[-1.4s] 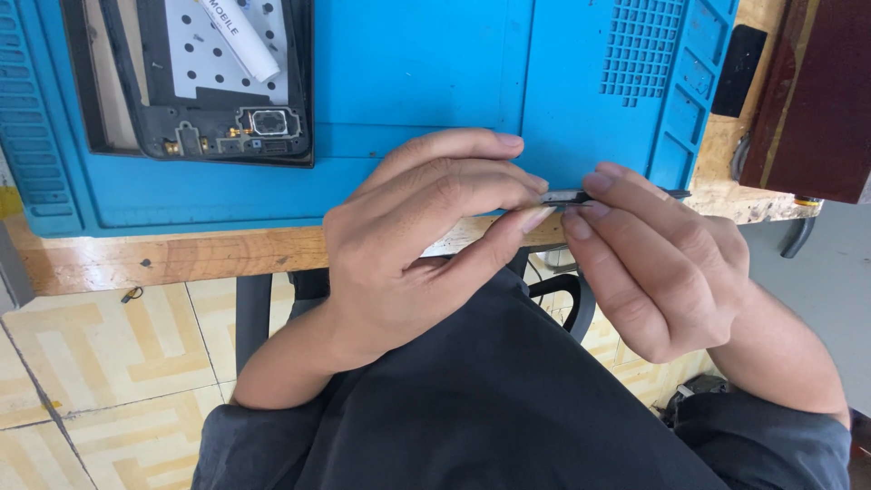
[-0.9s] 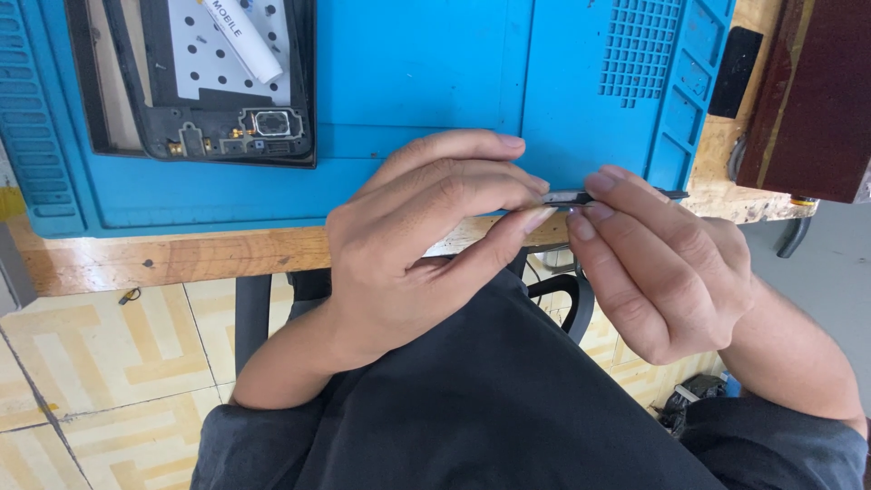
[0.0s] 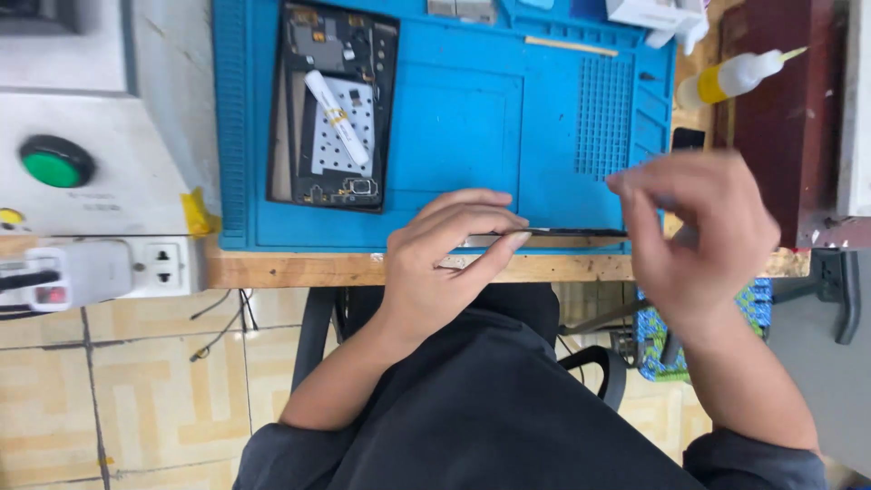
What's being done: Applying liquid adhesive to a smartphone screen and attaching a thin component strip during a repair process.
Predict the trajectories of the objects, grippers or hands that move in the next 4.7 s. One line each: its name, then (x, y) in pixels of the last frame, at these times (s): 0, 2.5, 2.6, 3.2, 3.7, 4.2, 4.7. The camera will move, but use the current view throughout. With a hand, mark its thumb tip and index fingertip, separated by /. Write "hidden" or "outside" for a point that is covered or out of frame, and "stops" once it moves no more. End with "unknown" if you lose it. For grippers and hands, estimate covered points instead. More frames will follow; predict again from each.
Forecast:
black smartphone screen panel: (539, 233) (578, 279) (570, 279) (565, 266) (549, 250) (557, 236) (543, 230)
clear plastic sheet: hidden hidden hidden hidden hidden (677, 372) (543, 334)
left hand: (524, 235)/(520, 233) (538, 256)/(531, 252) (533, 260)/(529, 249) (532, 252)/(534, 247) (526, 243)/(525, 237) (533, 263)/(533, 236) (532, 236)/(529, 233)

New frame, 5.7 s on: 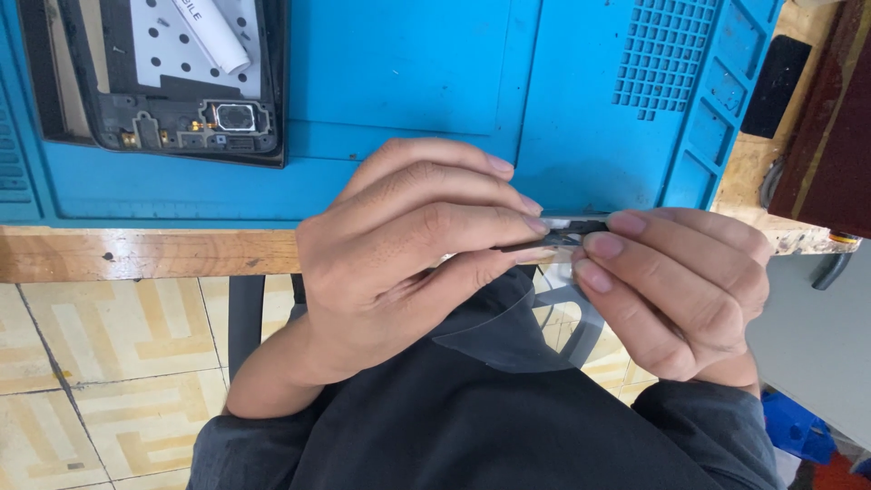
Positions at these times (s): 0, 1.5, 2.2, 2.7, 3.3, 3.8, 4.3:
clear plastic sheet: (517, 327) (508, 319) (506, 329) (500, 338) (501, 332) (508, 332) (521, 408)
right hand: (575, 266)/(590, 275) (565, 259)/(576, 266) (562, 253)/(579, 244) (556, 259)/(577, 247) (559, 257)/(576, 249) (550, 260)/(569, 245) (560, 265)/(575, 244)

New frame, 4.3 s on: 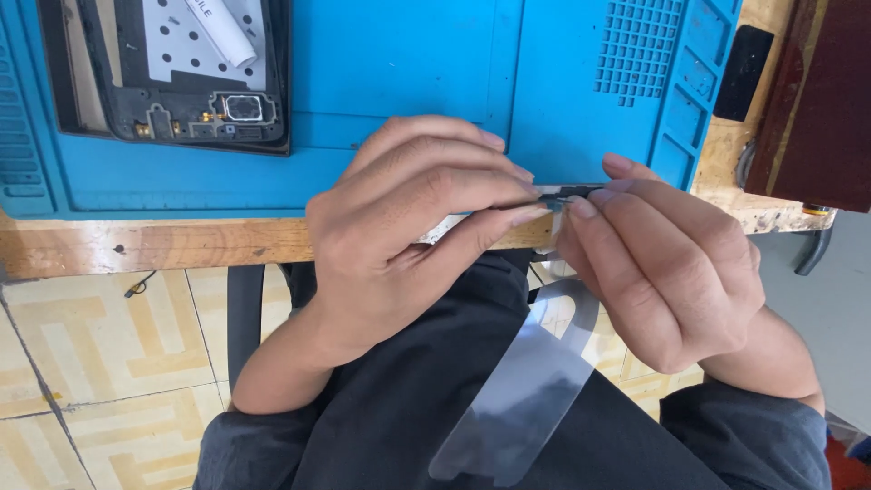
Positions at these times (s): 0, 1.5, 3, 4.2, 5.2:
black smartphone screen panel: (551, 195) (626, 282) (621, 232) (606, 229) (568, 200)
clear plastic sheet: (528, 374) hidden (605, 314) (619, 278) (568, 369)
needle-tip squeeze bottle with yellow band: hidden outside (661, 209) outside outside
left hand: (528, 206)/(535, 200) (584, 265)/(583, 260) (578, 233)/(571, 225) (569, 229)/(561, 221) (556, 214)/(547, 209)
right hand: (557, 239)/(570, 214) outside (672, 285)/(698, 172) outside (583, 219)/(609, 225)

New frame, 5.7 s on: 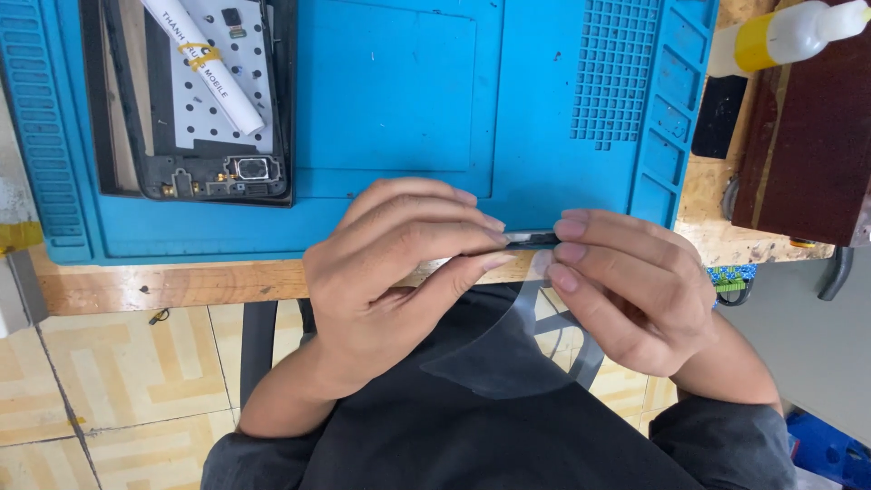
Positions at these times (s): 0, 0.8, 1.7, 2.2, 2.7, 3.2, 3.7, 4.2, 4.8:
clear plastic sheet: (514, 347) (524, 366) (518, 353) (514, 334) (511, 337) (509, 346) (505, 351) (501, 345) (516, 352)
right hand: (555, 272)/(559, 267) (541, 275)/(548, 267) (543, 276)/(548, 262) (549, 272)/(546, 258) (548, 270)/(546, 260) (548, 267)/(548, 263) (548, 271)/(547, 259) (541, 274)/(544, 259) (552, 271)/(558, 256)

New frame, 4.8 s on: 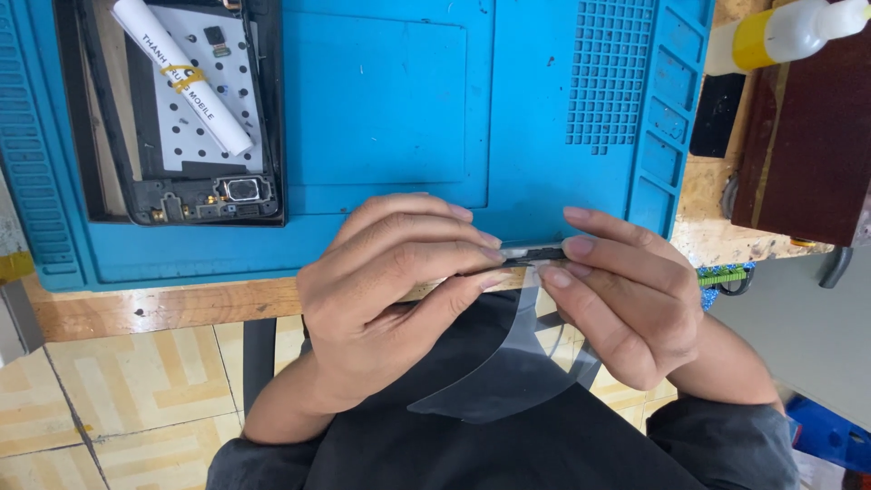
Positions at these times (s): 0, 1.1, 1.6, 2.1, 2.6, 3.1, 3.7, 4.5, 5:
clear plastic sheet: (514, 365) (524, 397) (506, 360) (504, 353) (500, 359) (506, 379) (495, 379) (534, 395) (506, 377)
right hand: (550, 281)/(555, 267) (543, 280)/(548, 290) (537, 281)/(543, 282) (531, 285)/(540, 279) (534, 282)/(541, 274) (549, 273)/(547, 274) (532, 296)/(542, 281) (542, 287)/(550, 283) (533, 295)/(540, 278)

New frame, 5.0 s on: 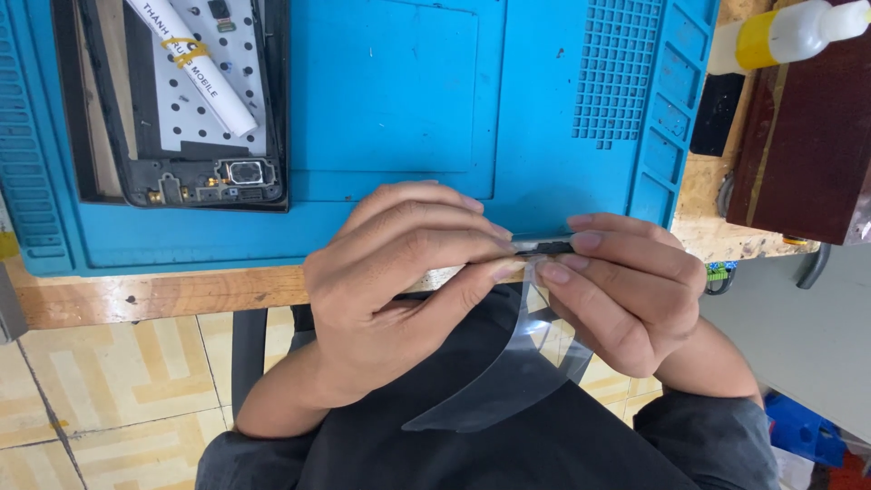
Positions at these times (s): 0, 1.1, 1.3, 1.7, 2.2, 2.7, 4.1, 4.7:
left hand: (522, 263)/(510, 257) (521, 261)/(507, 260) (521, 260)/(508, 258) (520, 262)/(509, 256) (516, 259)/(511, 255) (520, 259)/(509, 254) (514, 264)/(510, 257) (526, 279)/(524, 270)
right hand: (540, 285)/(548, 268) (540, 287)/(554, 269) (544, 282)/(559, 267) (538, 284)/(554, 261) (549, 289)/(553, 261) (555, 279)/(568, 257) (554, 281)/(564, 259) (560, 280)/(556, 262)

